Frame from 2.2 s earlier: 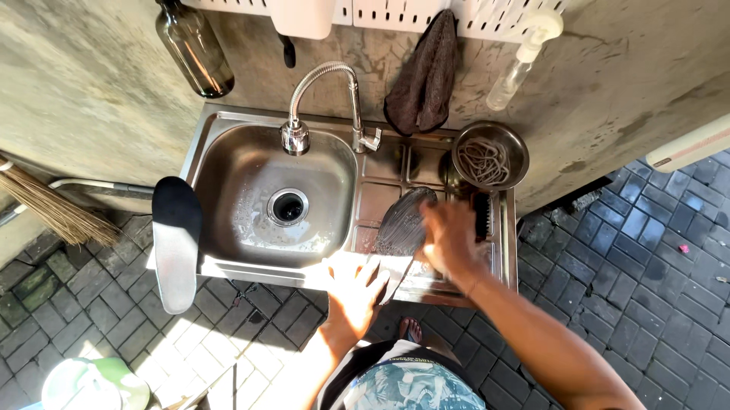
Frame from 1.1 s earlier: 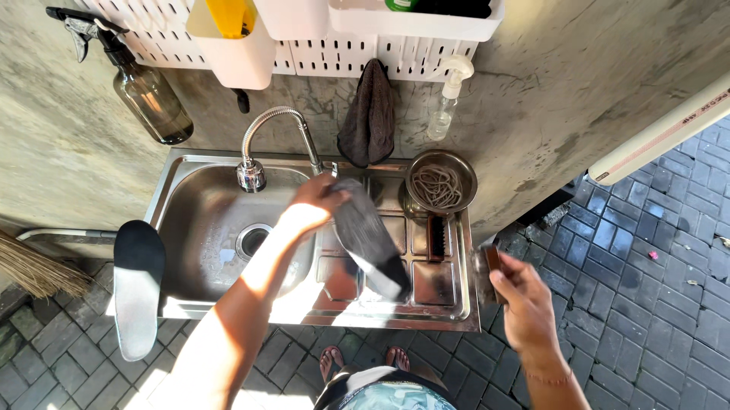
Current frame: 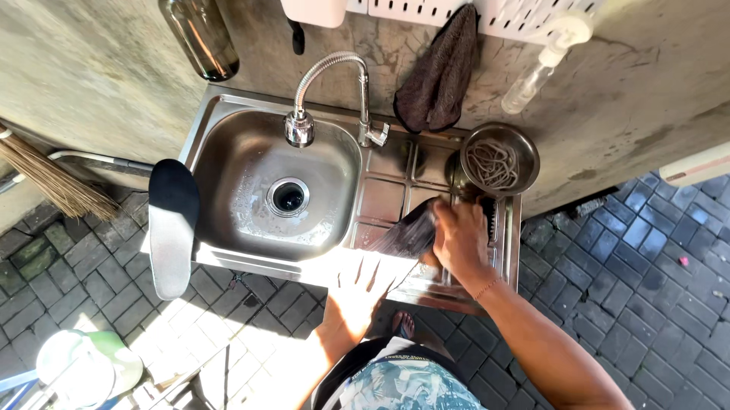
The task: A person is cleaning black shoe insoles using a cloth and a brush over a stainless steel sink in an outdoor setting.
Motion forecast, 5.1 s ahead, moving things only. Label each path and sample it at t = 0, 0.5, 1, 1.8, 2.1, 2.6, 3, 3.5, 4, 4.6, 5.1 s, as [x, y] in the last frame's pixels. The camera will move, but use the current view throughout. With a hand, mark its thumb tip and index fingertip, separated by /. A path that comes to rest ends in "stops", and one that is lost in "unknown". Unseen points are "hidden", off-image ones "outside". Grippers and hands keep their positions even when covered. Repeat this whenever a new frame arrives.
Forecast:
black insole with blue underside: [398, 247] [404, 237] [399, 247] [406, 234] [407, 233] [397, 247] stops
small wooden scrub brush: [440, 220] [441, 213] [442, 206] hidden hidden [429, 204] [423, 223] [416, 212] [418, 214] [421, 218] hidden
left hand: [386, 305]/[393, 273] [375, 294]/[395, 266] [375, 295]/[398, 266] [374, 297]/[395, 267] [370, 298]/[394, 267] [376, 295]/[394, 267] [376, 293]/[392, 265] [375, 292]/[391, 265] [376, 293]/[396, 268] [372, 296]/[396, 266] [371, 298]/[394, 268]
right hand: [436, 222]/[431, 238] [401, 246]/[400, 256] [440, 219]/[429, 207] [398, 246]/[401, 245] [397, 231]/[398, 242] [437, 231]/[419, 205] [439, 242]/[409, 221] [422, 236]/[411, 208] [421, 242]/[413, 222] [418, 232]/[416, 224] [433, 236]/[434, 215]

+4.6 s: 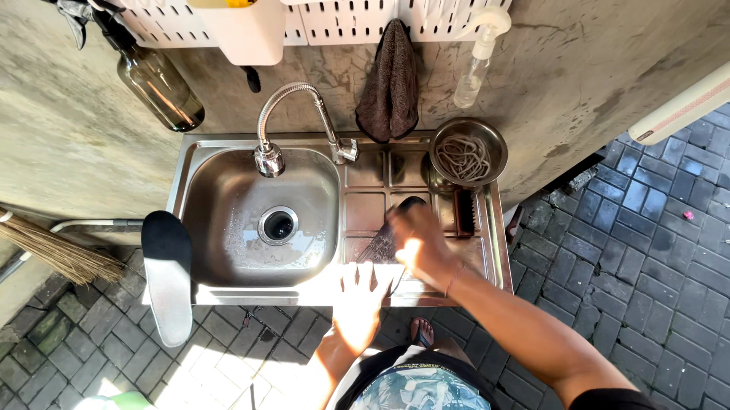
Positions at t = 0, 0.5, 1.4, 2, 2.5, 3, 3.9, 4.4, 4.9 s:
left hand: [370, 304]/[388, 271] [370, 307]/[385, 273] [374, 305]/[391, 273] [371, 301]/[383, 271] [373, 302]/[386, 270] [372, 302]/[383, 267] [365, 307]/[373, 291] [366, 308]/[374, 292] [367, 320]/[376, 294]
right hand: [402, 234]/[398, 227] [417, 235]/[412, 215] [409, 235]/[403, 226] [391, 249]/[375, 240] [397, 244]/[391, 216] [389, 223]/[401, 202] [377, 234]/[391, 215] [397, 299]/[412, 272] [396, 233]/[407, 212]

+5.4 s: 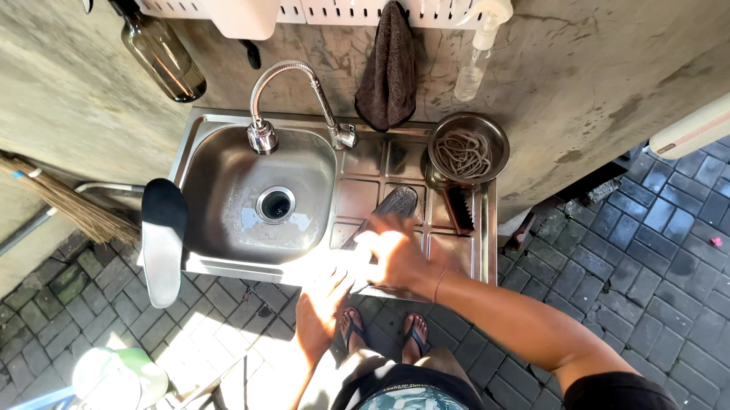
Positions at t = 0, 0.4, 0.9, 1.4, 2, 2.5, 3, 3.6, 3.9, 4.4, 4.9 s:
black insole with blue underside: [373, 231] [361, 238] [356, 246] [363, 241] [360, 234] [362, 245] [362, 237] [365, 246] [373, 228] [371, 235] [363, 236]
small wooden scrub brush: [392, 210] [388, 209] [382, 208] hidden hidden [392, 218] [397, 214] [404, 209] [452, 211] hidden hidden
left hand: [345, 295]/[354, 276] [341, 291]/[351, 275] [339, 292]/[348, 277] [339, 291]/[349, 276] [338, 292]/[347, 281] [339, 293]/[348, 276] [339, 292]/[348, 278] [339, 289]/[348, 278] [341, 267]/[339, 251] [343, 302]/[344, 278] [339, 293]/[344, 276]
right hand: [362, 254]/[365, 232] [367, 246]/[375, 224] [364, 220]/[378, 203] [368, 268]/[381, 242] [342, 254]/[350, 223] [373, 229]/[387, 208] [357, 272]/[369, 256] [392, 219]/[409, 191] [440, 221]/[470, 196] [362, 260]/[367, 248] [368, 249]/[383, 235]

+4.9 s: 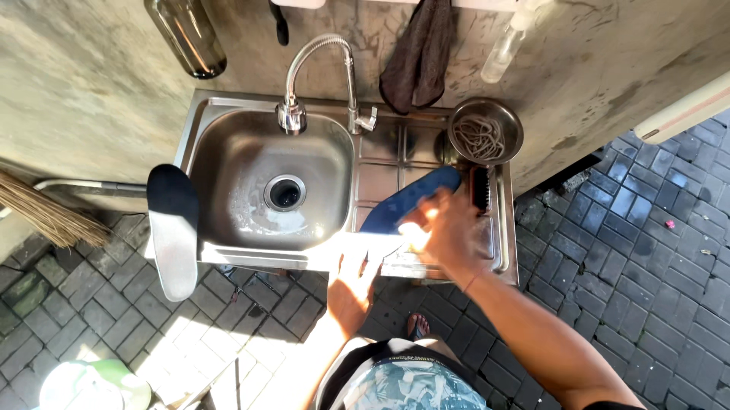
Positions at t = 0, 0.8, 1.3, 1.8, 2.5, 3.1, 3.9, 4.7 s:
black insole with blue underside: [397, 216] [402, 203] [394, 221] [404, 221] [397, 245] [401, 244] [403, 232] [388, 223]
small wooden scrub brush: hidden [392, 228] [414, 176] [418, 189] [400, 209] [385, 226] [413, 198] [417, 211]
left hand: [374, 274]/[380, 256] [383, 272]/[391, 248] [383, 275]/[391, 243] [391, 281]/[398, 257] [387, 316]/[407, 260] [395, 299]/[406, 262] [400, 287]/[408, 256] [377, 285]/[392, 250]
right hand: [403, 228]/[418, 214] [380, 227]/[391, 210] [391, 188]/[408, 174] [401, 200]/[417, 176] [382, 224]/[387, 205] [374, 237]/[373, 213] [393, 214]/[406, 198] [405, 228]/[416, 207]

